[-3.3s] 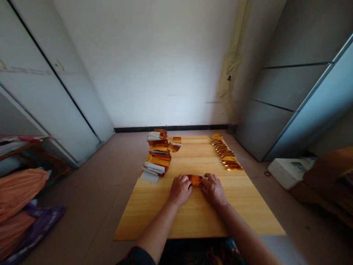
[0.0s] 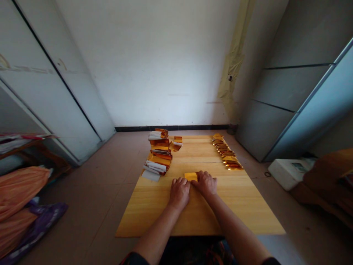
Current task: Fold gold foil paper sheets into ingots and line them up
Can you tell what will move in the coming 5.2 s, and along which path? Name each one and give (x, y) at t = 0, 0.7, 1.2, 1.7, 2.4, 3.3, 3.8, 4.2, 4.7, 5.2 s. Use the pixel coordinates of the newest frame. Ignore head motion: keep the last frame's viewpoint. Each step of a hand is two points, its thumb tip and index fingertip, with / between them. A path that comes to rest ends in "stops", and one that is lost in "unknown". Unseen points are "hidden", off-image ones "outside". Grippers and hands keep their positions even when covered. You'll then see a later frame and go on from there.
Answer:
gold foil paper sheet: (192, 177) (194, 177) (195, 177) (194, 178) (192, 181) stops
left hand: (187, 186)/(190, 188) (188, 186)/(190, 187) (189, 181)/(190, 179) (188, 185)/(192, 184) (187, 186)/(188, 185) stops
right hand: (194, 181)/(199, 178) (206, 177)/(203, 177) (202, 180)/(202, 174) (202, 178)/(202, 176) (199, 182)/(199, 178) (202, 186)/(200, 188) (203, 188)/(199, 186) (202, 187)/(200, 187) (201, 187)/(192, 182) (205, 185)/(200, 185)

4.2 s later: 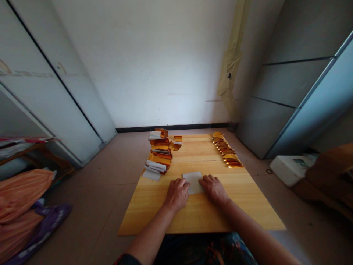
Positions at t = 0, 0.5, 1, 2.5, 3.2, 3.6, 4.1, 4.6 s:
left hand: (186, 190)/(191, 186) (187, 190)/(190, 186) (186, 187)/(189, 186) (189, 188)/(192, 186) (189, 187)/(189, 187) (192, 195)/(192, 189) (190, 189)/(190, 189) (190, 188)/(191, 187)
right hand: (203, 185)/(200, 185) (202, 186)/(193, 180) (205, 183)/(201, 183) (192, 184)/(192, 182) (199, 192)/(199, 188) (197, 192)/(198, 190) (199, 187)/(198, 189) (198, 184)/(198, 185)

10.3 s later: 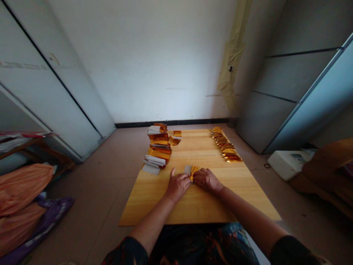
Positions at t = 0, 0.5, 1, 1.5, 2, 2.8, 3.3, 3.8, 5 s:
left hand: (190, 181)/(191, 184) (190, 181)/(191, 183) (184, 185)/(191, 184) (184, 187)/(190, 181) (185, 188)/(192, 181) (187, 188)/(192, 185) (190, 183)/(190, 183) (185, 179)/(186, 181) (184, 179)/(186, 182)
right hand: (195, 181)/(193, 182) (195, 182)/(192, 182) (193, 178)/(194, 179) (192, 176)/(194, 177) (192, 177)/(194, 177) (195, 177)/(193, 175) (193, 174)/(193, 175) (192, 181)/(192, 180) (195, 178)/(193, 180)

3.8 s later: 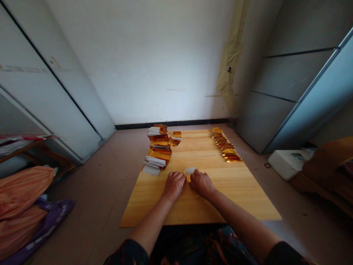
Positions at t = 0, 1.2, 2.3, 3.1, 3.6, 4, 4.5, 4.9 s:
left hand: (185, 179)/(186, 182) (184, 180)/(185, 183) (185, 187)/(189, 184) (187, 187)/(191, 183) (185, 181)/(187, 177) stops
right hand: (192, 181)/(192, 180) (194, 179)/(192, 180) (194, 179)/(192, 179) (195, 179)/(193, 175) (193, 186)/(191, 187) (195, 188)/(192, 186) (192, 184)/(193, 189) (193, 186)/(190, 189)

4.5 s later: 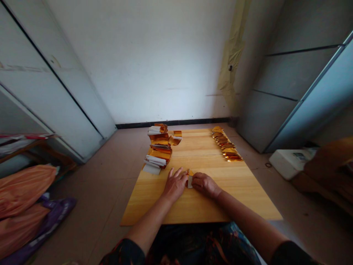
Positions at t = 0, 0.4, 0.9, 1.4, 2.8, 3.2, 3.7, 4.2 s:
left hand: (184, 180)/(189, 178) (185, 181)/(190, 176) (186, 184)/(189, 175) (185, 183)/(189, 175) (187, 186)/(189, 184) (188, 186)/(189, 183) stops
right hand: (192, 184)/(193, 188) (194, 185)/(191, 188) (191, 184)/(190, 187) (193, 181)/(190, 182) (192, 181)/(193, 181) (194, 181)/(194, 179) (198, 179)/(195, 177) (195, 185)/(190, 179)

